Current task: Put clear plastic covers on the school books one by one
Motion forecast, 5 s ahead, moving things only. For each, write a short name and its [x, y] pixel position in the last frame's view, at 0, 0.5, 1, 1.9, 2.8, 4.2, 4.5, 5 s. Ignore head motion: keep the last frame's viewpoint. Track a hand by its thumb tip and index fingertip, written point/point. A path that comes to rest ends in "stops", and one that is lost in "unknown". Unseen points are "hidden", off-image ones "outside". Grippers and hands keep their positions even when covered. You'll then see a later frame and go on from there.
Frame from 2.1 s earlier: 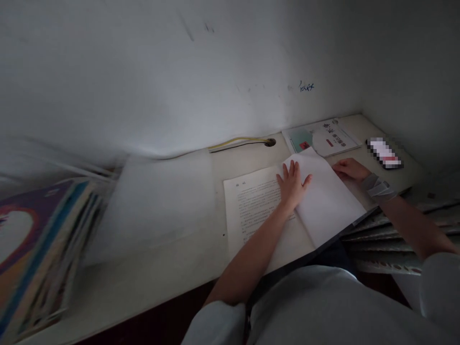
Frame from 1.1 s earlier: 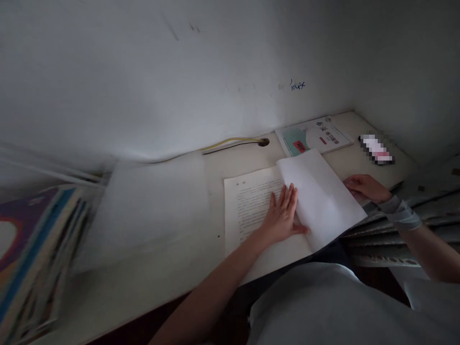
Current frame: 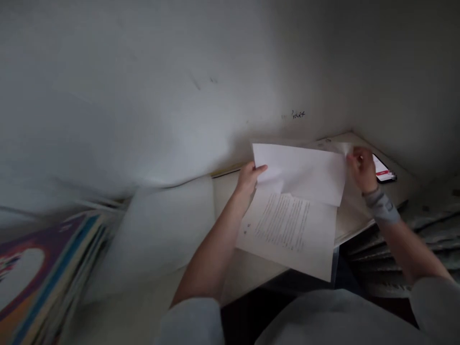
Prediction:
pink history textbook: [295, 203] [283, 213] [285, 206] [286, 233] [293, 247] [291, 224] stops
clear plastic book cover: [299, 190] [283, 200] [284, 194] [285, 223] [294, 249] [291, 226] stops
left hand: [269, 167]/[265, 167] [246, 181]/[242, 178] [249, 189]/[249, 184] [192, 214]/[237, 206] [313, 216]/[304, 194] [293, 280]/[298, 270] [297, 269]/[302, 254] [291, 278]/[301, 266]
right hand: [347, 156]/[348, 156] [325, 184]/[329, 189] [322, 166]/[323, 171] [325, 195]/[324, 193] [315, 205]/[313, 189] [306, 254]/[296, 249] [303, 248]/[293, 242] [299, 240]/[290, 232]

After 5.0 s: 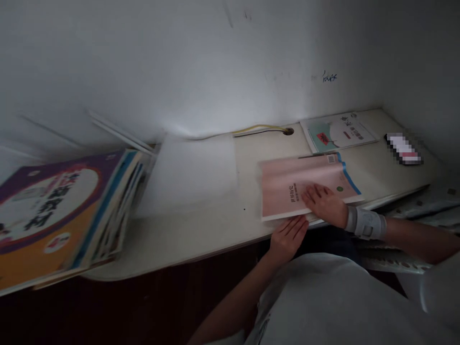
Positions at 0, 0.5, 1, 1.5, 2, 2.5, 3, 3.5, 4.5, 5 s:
pink history textbook: [306, 187] [303, 193] [308, 195] [307, 193] [303, 193] [304, 179] [325, 172] stops
clear plastic book cover: [306, 189] [303, 195] [308, 197] [307, 195] [303, 195] [304, 182] [323, 172] [319, 173] [322, 171] [312, 169]
left hand: [301, 232]/[311, 224] [309, 235]/[313, 222] [311, 183]/[303, 166] [283, 177]/[277, 163] [313, 237]/[313, 236] [300, 207]/[309, 200] [211, 175]/[215, 180] [330, 183]/[323, 162] [344, 209]/[343, 189] [322, 196]/[322, 200]
right hand: [311, 204]/[303, 196] [313, 188]/[307, 169] [315, 186]/[313, 167] [335, 178]/[335, 162] [316, 221]/[308, 211] [317, 182]/[311, 178] [341, 162]/[337, 163] [344, 162]/[337, 160] [348, 160]/[342, 156] [343, 148]/[339, 138]

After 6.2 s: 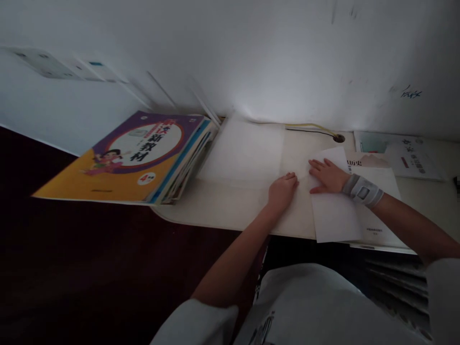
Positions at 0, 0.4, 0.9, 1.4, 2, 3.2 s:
pink history textbook: [355, 197] [349, 196] [347, 194] [345, 192] [345, 192] [341, 192]
left hand: [296, 182]/[298, 181] [305, 188]/[300, 174] [305, 187]/[302, 172] [302, 188]/[302, 176] [303, 187]/[302, 177] [317, 211]/[313, 195]
right hand: [310, 193]/[310, 173] [305, 192]/[302, 164] [314, 211]/[309, 181] [302, 214]/[303, 187] [313, 252]/[293, 221] [305, 196]/[304, 173]

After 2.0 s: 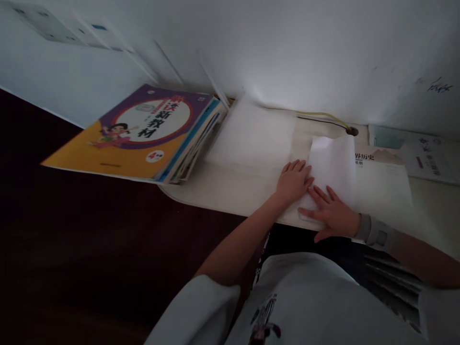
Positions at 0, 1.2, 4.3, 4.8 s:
clear plastic book cover: [302, 182] [308, 183] [299, 186] [337, 189]
left hand: [311, 179]/[310, 169] [324, 204]/[321, 188] unknown
right hand: [315, 243]/[298, 211] [312, 188]/[312, 165] [317, 227]/[303, 213] [350, 231]/[337, 193]

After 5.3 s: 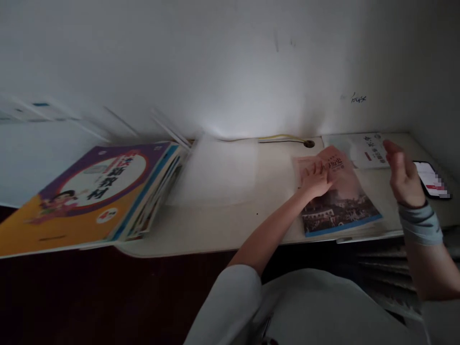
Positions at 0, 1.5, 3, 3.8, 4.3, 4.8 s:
pink history textbook: [335, 194] [320, 208] [320, 208] [322, 215] [321, 212] [310, 209]
clear plastic book cover: [335, 192] [320, 202] [321, 204] [322, 209] [322, 209] [310, 206]
left hand: [335, 176]/[327, 162] [277, 194]/[274, 198] [286, 173]/[285, 168] [282, 174]/[284, 169] [314, 240]/[311, 214] [288, 229]/[284, 209]

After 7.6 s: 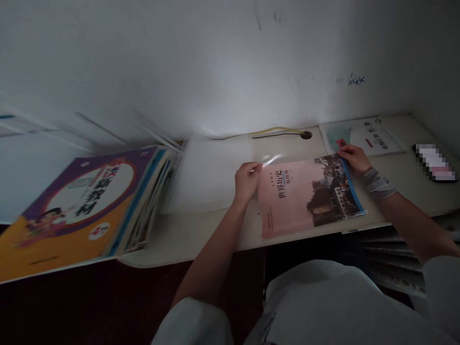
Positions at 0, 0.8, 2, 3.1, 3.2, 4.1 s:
left hand: [260, 167]/[263, 167] [252, 177]/[250, 183] [262, 171]/[258, 181] [303, 166]/[303, 169] [303, 167]/[302, 170] [289, 169]/[290, 172]
right hand: [337, 152]/[339, 153] [356, 151]/[362, 159] [335, 155]/[342, 160] [317, 158]/[318, 159] [308, 163]/[312, 166] [326, 157]/[330, 157]

